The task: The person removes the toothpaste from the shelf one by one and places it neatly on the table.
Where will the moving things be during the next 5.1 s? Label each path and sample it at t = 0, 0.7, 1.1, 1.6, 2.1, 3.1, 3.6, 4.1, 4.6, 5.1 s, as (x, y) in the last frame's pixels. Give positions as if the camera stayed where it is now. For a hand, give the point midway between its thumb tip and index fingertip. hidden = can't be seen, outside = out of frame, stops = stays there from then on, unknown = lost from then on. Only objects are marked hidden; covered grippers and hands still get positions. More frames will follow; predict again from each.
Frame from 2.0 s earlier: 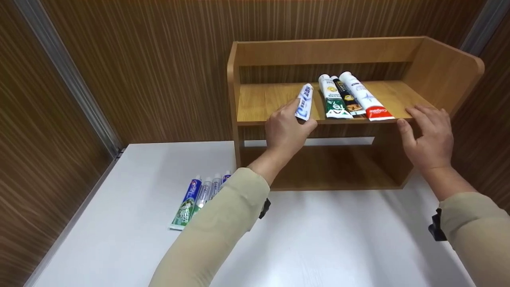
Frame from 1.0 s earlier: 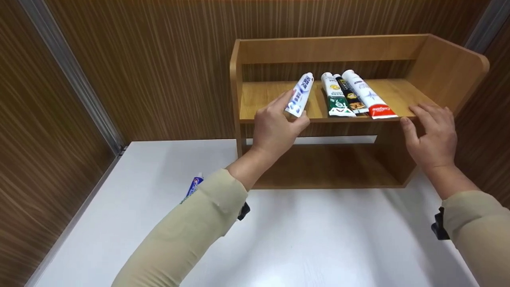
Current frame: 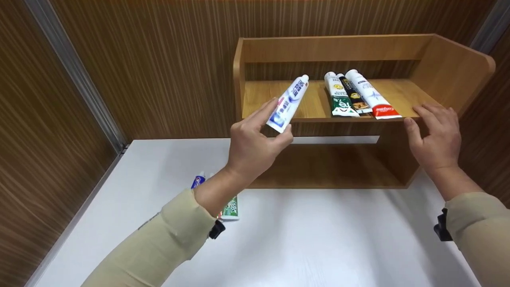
white and blue toothpaste tube: (288, 104) (259, 107) (242, 111) (205, 113) (183, 125) (171, 162) (168, 174) (167, 184) (168, 190) (171, 194)
left hand: (288, 111) (258, 116) (238, 123) (202, 127) (182, 137) (173, 168) (170, 179) (169, 188) (170, 193) (173, 197)

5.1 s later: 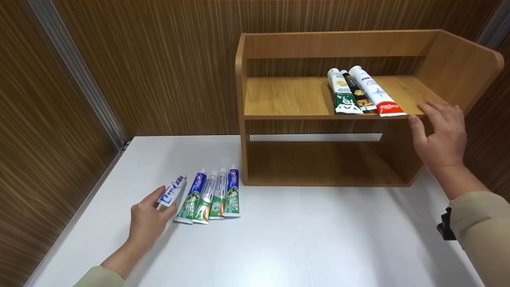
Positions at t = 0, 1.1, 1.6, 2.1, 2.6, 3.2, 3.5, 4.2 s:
white and blue toothpaste tube: (172, 191) (176, 194) (177, 194) (179, 195) (181, 195) stops
left hand: (175, 194) (178, 200) (177, 200) (179, 202) (180, 202) (177, 194) (185, 183) (227, 161)

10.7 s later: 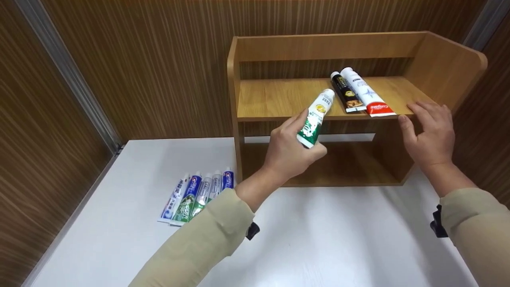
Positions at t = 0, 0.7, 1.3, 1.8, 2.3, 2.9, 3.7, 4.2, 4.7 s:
white and green toothpaste tube with yellow emblem: hidden (296, 131) (270, 141) (247, 151) (226, 158) (204, 158) (176, 157) (166, 162) (162, 168)

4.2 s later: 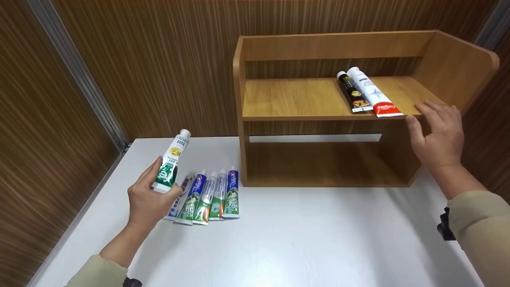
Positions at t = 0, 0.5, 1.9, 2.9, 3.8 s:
white and green toothpaste tube with yellow emblem: (172, 160) (168, 166) (165, 182) (167, 190) (166, 193)
left hand: (174, 168) (170, 173) (169, 188) (169, 195) (166, 199)

